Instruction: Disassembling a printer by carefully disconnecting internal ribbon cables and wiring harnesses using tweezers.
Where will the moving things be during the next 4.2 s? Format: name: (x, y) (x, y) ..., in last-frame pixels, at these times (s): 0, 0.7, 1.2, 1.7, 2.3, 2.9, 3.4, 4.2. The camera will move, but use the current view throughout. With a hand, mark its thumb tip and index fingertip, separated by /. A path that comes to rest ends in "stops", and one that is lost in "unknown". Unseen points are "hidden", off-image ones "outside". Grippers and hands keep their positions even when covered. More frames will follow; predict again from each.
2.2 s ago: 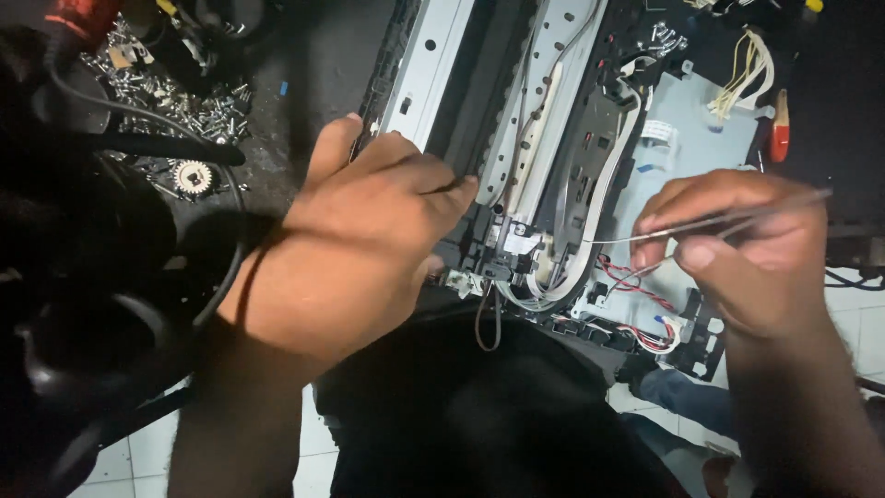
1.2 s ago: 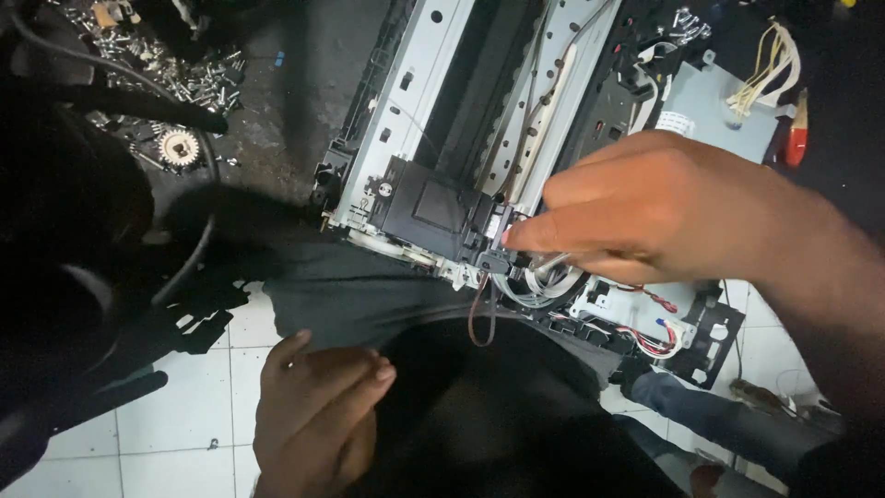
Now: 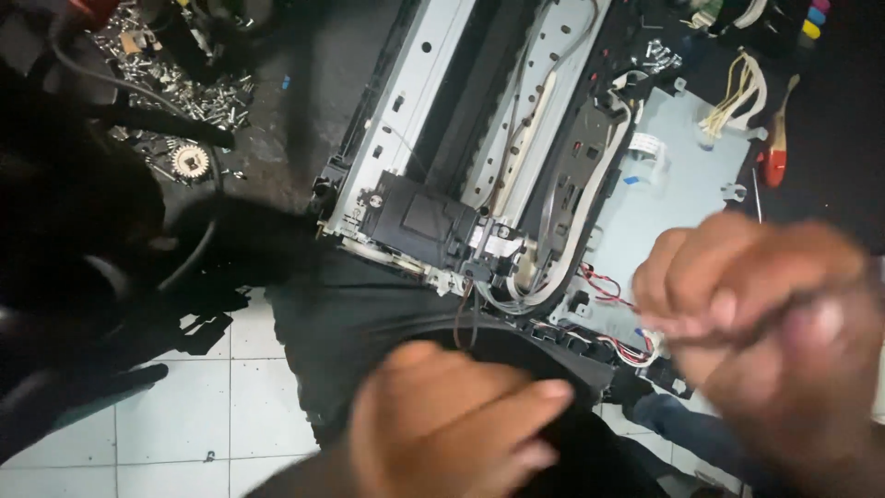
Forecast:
metal tweezers: (754, 326) (631, 394) (626, 359) (589, 289) (569, 276) (572, 270) (574, 275) (776, 299)
black plastic printer carriage: (423, 224) (423, 224) (423, 224) (423, 224) (424, 216) (429, 219) (435, 222) (445, 225)
left hand: (513, 426)/(534, 369) (533, 344)/(520, 357) (511, 356)/(487, 323) (391, 227)/(386, 181) (375, 210)/(363, 175) (387, 217)/(366, 168) (407, 235)/(387, 177) (420, 268)/(440, 162)
right hand: (715, 330)/(657, 354) (568, 386)/(572, 379) (551, 349)/(556, 337) (529, 282)/(541, 273) (513, 271)/(522, 264) (511, 263)/(522, 265) (511, 269)/(523, 267) (659, 327)/(681, 312)

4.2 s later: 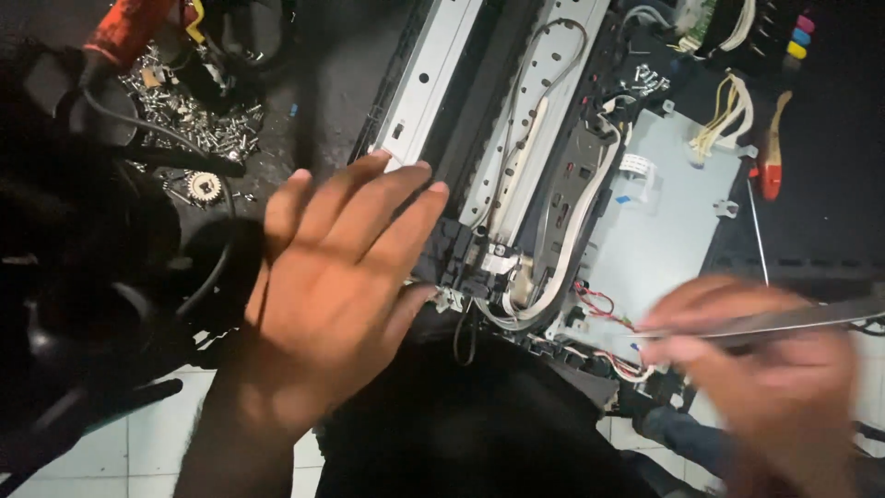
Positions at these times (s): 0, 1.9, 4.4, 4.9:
metal tweezers: (761, 322) (567, 274) (665, 349) (565, 334)
black plastic printer carriage: (445, 249) hidden (549, 215) (412, 208)
left hand: (422, 291)/(439, 194) (424, 248)/(444, 255) unknown
right hand: (652, 348)/(671, 335) (498, 283)/(529, 269) (635, 347)/(638, 324) (528, 315)/(531, 304)

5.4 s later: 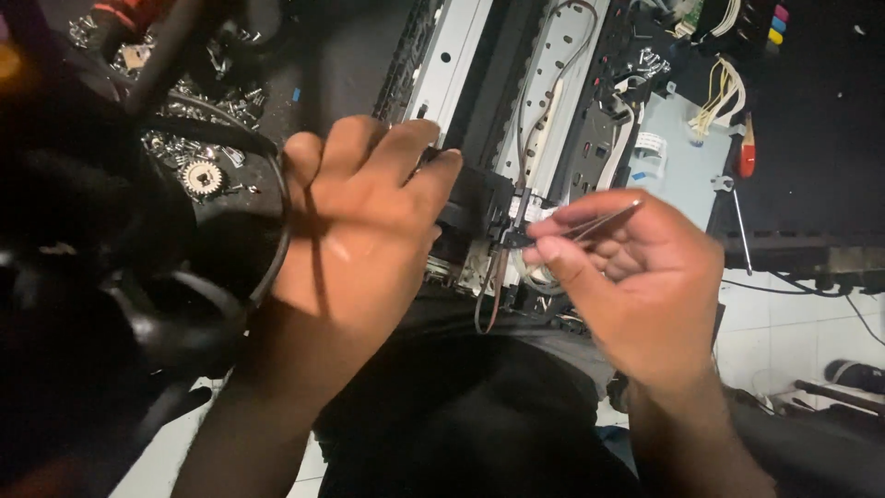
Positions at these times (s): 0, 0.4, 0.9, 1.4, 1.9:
metal tweezers: (584, 225) (579, 217) (563, 206) (561, 202) (546, 188)
black plastic printer carriage: (470, 205) (453, 205) (452, 202) (456, 214) (447, 250)
left hand: (291, 167)/(314, 176) (314, 131)/(304, 169) (408, 198)/(417, 144) (311, 152)/(327, 101) (309, 156)/(336, 136)
right hand: (543, 237)/(554, 221) (543, 219)/(553, 208) (529, 207)/(536, 209) (527, 207)/(523, 213) (523, 185)/(523, 198)

